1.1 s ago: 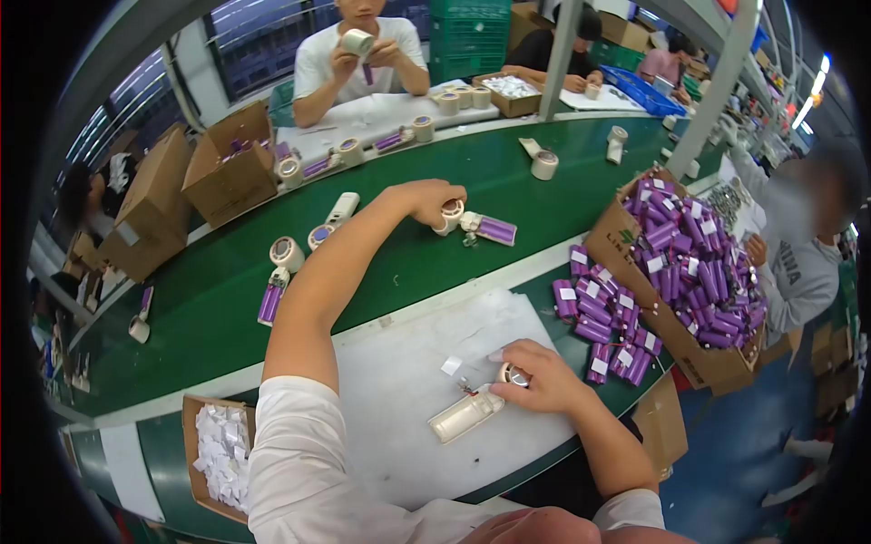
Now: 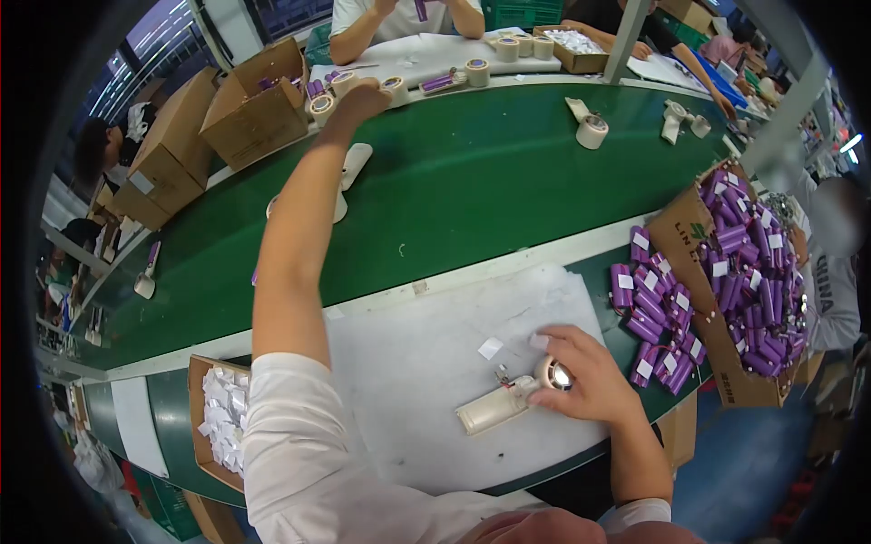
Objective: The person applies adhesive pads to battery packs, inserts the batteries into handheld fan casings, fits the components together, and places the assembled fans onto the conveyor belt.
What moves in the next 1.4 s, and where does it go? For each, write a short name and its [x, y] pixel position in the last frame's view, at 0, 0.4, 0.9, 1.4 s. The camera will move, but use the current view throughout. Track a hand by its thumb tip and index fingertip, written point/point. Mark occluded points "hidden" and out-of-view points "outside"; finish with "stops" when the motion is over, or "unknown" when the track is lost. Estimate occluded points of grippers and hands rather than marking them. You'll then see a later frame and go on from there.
white handheld fan casing: [514, 396] [600, 361] [608, 383] [602, 275]
left hand: [386, 95]/[380, 96] [559, 367]/[557, 344] [594, 380]/[617, 377] [571, 303]/[599, 262]
right hand: [537, 394]/[543, 347] [611, 389]/[642, 337] [632, 384]/[636, 362] [594, 319]/[600, 307]

